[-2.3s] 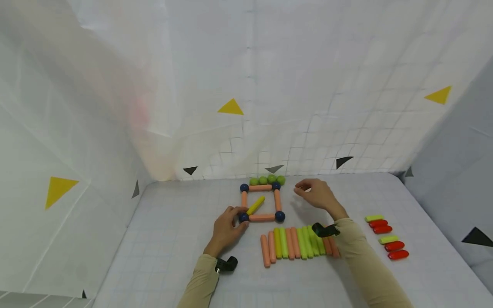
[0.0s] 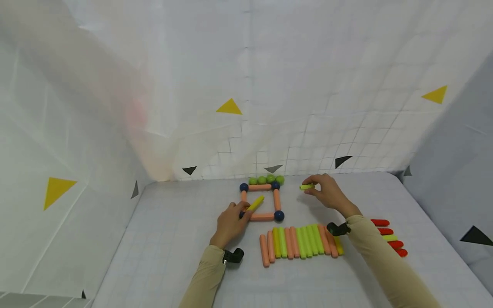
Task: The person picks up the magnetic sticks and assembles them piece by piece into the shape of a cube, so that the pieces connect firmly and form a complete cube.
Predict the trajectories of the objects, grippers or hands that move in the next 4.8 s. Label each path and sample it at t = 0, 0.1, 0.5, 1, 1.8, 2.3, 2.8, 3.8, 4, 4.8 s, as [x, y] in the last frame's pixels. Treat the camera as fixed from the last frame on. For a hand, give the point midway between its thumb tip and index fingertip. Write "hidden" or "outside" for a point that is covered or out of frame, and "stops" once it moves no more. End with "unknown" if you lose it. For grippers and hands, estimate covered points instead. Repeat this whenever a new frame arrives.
short lime magnetic stick: [307, 187] [295, 186] [273, 188] [268, 192] stops
green magnetic ball: [280, 180] [280, 180] hidden hidden hidden hidden hidden [292, 180] [281, 178] [299, 194]
left hand: [256, 209] [257, 209] [257, 209] [256, 209] [256, 209] [256, 209] [256, 207] [250, 216] stops
right hand: [309, 189] [297, 189] [276, 191] [273, 193] [272, 194] [270, 194] [269, 196] [295, 179] [289, 177] [267, 238]

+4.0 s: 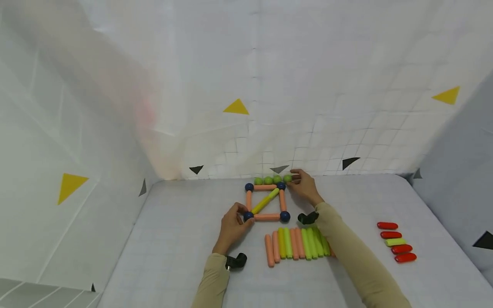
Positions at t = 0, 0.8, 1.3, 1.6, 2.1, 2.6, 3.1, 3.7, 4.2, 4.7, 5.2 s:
green magnetic ball: [287, 178] [307, 193] [307, 193] [307, 193] [307, 193] [307, 193] [307, 193] [312, 204] [276, 190] [251, 195] [249, 193]
long pink magnetic stick: [270, 251] [270, 251] [269, 256] [266, 232] [252, 203] [248, 204] [248, 203] [248, 203] [248, 203] [249, 207] [249, 207]
right hand: [295, 178] [273, 238] [269, 246] [268, 223] [257, 196] [251, 198] [263, 194] [317, 207] [280, 193] [255, 197] [260, 197]

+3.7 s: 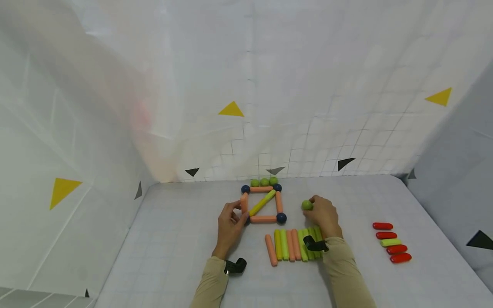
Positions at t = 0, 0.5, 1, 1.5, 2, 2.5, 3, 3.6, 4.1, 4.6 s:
green magnetic ball: [307, 205] [271, 192] [246, 197] stops
long pink magnetic stick: [271, 251] [271, 251] [271, 251] [271, 251] [271, 251] [270, 250] [271, 192] [263, 190] stops
left hand: [252, 208] [253, 209] [252, 208] [252, 209] [251, 198] [255, 193] [253, 193] [255, 194] stops
right hand: [313, 208] [276, 195] [251, 198] [256, 199] [269, 235] [266, 234] [285, 191] [278, 190] [278, 190] [289, 178]

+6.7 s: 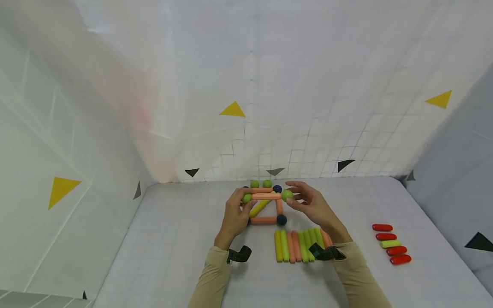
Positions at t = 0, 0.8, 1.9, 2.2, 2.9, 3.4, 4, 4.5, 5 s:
long yellow magnetic stick: [278, 246] [276, 247] [285, 211] [285, 210] stops
short red magnetic stick: [382, 228] [382, 228] [382, 228] [382, 228] [382, 228] [382, 228] [382, 228] [381, 227] [378, 210]
right hand: [291, 193] [277, 243] [290, 208] [290, 208] [290, 213] [292, 238] [334, 213] [382, 224] [379, 211]

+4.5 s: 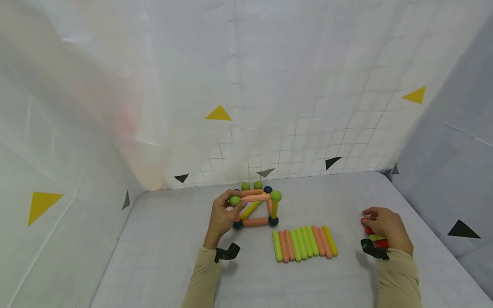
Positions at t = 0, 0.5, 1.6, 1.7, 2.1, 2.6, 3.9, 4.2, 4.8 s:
short red magnetic stick: [368, 221] [365, 204] [261, 213] [257, 213] [247, 209] stops
long lime magnetic stick: [277, 246] [277, 246] [277, 246] [277, 246] [277, 246] [277, 246] hidden [274, 255] [261, 230]
right hand: [370, 218] [367, 206] [266, 217] [262, 217] [252, 212] [253, 211] [272, 247] [272, 242] [265, 235]

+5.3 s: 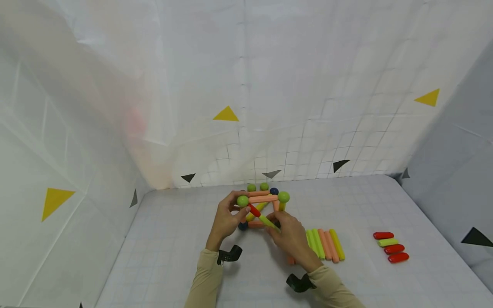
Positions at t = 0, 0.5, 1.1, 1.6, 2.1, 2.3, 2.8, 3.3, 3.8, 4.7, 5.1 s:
short lime magnetic stick: [265, 204] [265, 204] [265, 204] [265, 204] [266, 203] [266, 204] [276, 208] [279, 222] stops
green magnetic ball: [243, 201] [241, 200] [238, 200] [238, 201] [238, 200] [236, 200] [232, 193] [245, 180] [245, 179] [242, 180] [240, 179]
long pink magnetic stick: hidden hidden hidden [240, 212] [240, 214] [238, 214] [234, 206] [244, 193] hidden hidden hidden
long pink magnetic stick: [263, 198] [262, 198] [259, 198] [259, 197] [258, 198] [257, 199] [251, 201] [250, 196] [249, 194] [244, 194] [244, 194]
green magnetic ball: [283, 197] [282, 197] [279, 195] [279, 195] [278, 196] [277, 199] [271, 208] [256, 214] [254, 212] [248, 213] [246, 213]
long yellow magnetic stick: [282, 207] [282, 207] [282, 207] [282, 207] [279, 211] [277, 213] [267, 224] [253, 225] [251, 223] hidden hidden
short red magnetic stick: [255, 210] [253, 209] [250, 207] [250, 207] [249, 207] [247, 208] [241, 204] [245, 196] [244, 195] hidden hidden
long lime magnetic stick: [270, 223] [267, 220] [266, 217] [266, 216] [266, 216] [263, 218] [254, 221] [249, 217] hidden hidden hidden
left hand: [255, 201] [254, 201] [252, 200] [252, 202] [250, 219] [247, 220] [240, 217] [245, 208] [255, 195] [262, 217] [260, 216]
right hand: [271, 225] [270, 218] [267, 214] [292, 205] [281, 224] [279, 228] [272, 240] [263, 240] [260, 235] [291, 243] [295, 245]

